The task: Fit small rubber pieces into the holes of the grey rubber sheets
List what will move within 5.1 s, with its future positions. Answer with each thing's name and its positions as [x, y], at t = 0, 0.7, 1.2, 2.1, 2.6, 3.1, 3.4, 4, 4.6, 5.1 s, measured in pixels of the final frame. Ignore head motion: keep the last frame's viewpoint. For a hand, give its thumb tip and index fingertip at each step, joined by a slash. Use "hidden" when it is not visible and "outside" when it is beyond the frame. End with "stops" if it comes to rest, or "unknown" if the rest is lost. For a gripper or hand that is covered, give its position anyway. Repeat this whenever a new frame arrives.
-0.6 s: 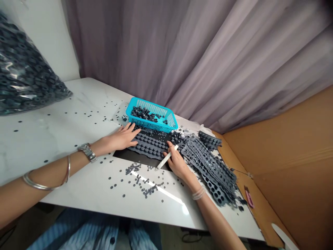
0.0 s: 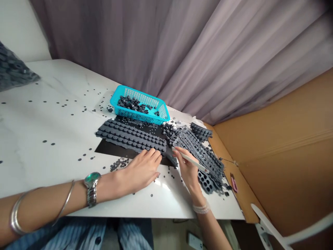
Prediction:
white tweezers: [191, 161] [183, 181] [181, 186] [182, 184] [181, 185] [176, 185] [176, 182] [188, 168] [182, 180] [178, 180]
left hand: [158, 171]/[160, 161] [161, 172]/[162, 158] [161, 171]/[162, 158] [161, 174]/[164, 157] [162, 177]/[164, 159] [162, 177]/[164, 159] [162, 176]/[164, 159] [162, 179]/[163, 160] stops
right hand: [177, 152]/[175, 148] [170, 165]/[166, 154] [167, 169]/[163, 156] [169, 166]/[166, 152] [168, 168]/[163, 159] [166, 167]/[161, 157] [173, 163]/[169, 154] [176, 155]/[174, 148] [168, 164]/[164, 156] [171, 167]/[165, 154]

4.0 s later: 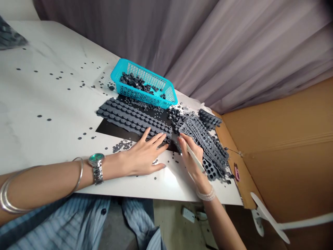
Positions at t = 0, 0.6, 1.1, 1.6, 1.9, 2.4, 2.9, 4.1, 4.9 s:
white tweezers: [194, 156] [187, 166] [183, 166] [185, 165] [184, 165] [188, 161] [180, 163] [178, 171] [182, 158]
left hand: [166, 164]/[168, 145] [166, 164]/[168, 147] [165, 164]/[168, 146] [166, 164]/[168, 147] [165, 164]/[168, 147] [166, 164]/[168, 146] [165, 164]/[166, 148] [164, 163]/[164, 144] [160, 161]/[161, 142]
right hand: [183, 141]/[180, 134] [173, 150]/[169, 141] [176, 153]/[171, 140] [173, 148]/[169, 141] [176, 146]/[172, 138] [172, 145]/[169, 141] [168, 146]/[164, 139] [168, 150]/[163, 143] [165, 143]/[162, 139]

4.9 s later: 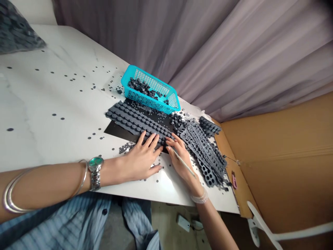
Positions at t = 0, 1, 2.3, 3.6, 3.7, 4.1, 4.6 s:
white tweezers: [183, 162] [183, 169] [179, 159] [179, 162] [178, 162] [172, 168] [189, 153]
left hand: [162, 164]/[163, 146] [162, 165]/[162, 145] [162, 164]/[161, 144] [162, 162]/[161, 142] [162, 162]/[160, 142] [161, 162]/[161, 141] [157, 157]/[159, 139]
right hand: [168, 147]/[165, 143] [168, 152]/[165, 147] [164, 144]/[161, 141] [165, 147]/[162, 142] [164, 147]/[161, 142] [168, 146]/[163, 139] [175, 138]/[172, 134]

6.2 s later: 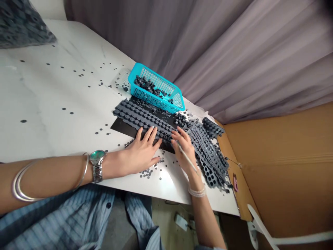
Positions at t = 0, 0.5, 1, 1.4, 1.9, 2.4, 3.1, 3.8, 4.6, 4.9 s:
white tweezers: [187, 158] [176, 161] [177, 155] [194, 152] [176, 150] [174, 151] [187, 146] [175, 160] [189, 144] [184, 152]
right hand: [175, 140]/[172, 136] [163, 145]/[160, 140] [177, 137]/[173, 129] [183, 135]/[181, 133] [161, 137]/[158, 132] [161, 137]/[159, 132] [181, 132]/[179, 130] [161, 142]/[158, 137] [183, 132]/[181, 130] [170, 136]/[166, 132]

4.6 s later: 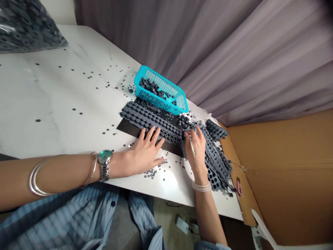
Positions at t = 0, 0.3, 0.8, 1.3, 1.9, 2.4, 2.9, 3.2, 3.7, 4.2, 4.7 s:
white tweezers: [192, 146] [187, 154] [174, 153] [173, 154] [191, 142] [178, 155] [172, 162] [178, 155] [211, 143] [180, 141] [174, 147]
left hand: [164, 157]/[164, 138] [163, 158]/[162, 136] [162, 158]/[159, 138] [162, 158]/[159, 138] [162, 159]/[161, 137] [162, 158]/[159, 135] [161, 159]/[158, 137] [162, 158]/[159, 135] [164, 153]/[164, 135] [147, 144]/[154, 130] [149, 147]/[154, 132]
right hand: [186, 133]/[184, 131] [173, 137]/[170, 133] [161, 137]/[158, 132] [160, 136]/[157, 131] [185, 129]/[183, 126] [164, 141]/[160, 136] [160, 141]/[156, 136] [172, 133]/[167, 126] [199, 130]/[194, 131] [166, 125]/[163, 122] [160, 132]/[157, 128]

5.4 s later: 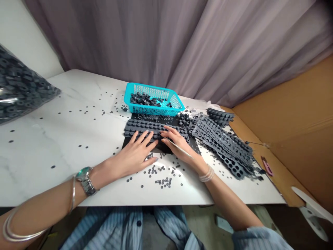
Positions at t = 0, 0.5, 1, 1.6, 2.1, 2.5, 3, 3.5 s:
white tweezers: [180, 149] [176, 154] [188, 141] [187, 148] [183, 155] [186, 148] [180, 143] [174, 150]
right hand: [163, 139]/[159, 137] [162, 138]/[157, 136] [180, 125]/[174, 123] [166, 140]/[161, 139] [164, 143]/[160, 141] [178, 131]/[173, 128] [163, 134]/[160, 134] [158, 138]/[155, 136]

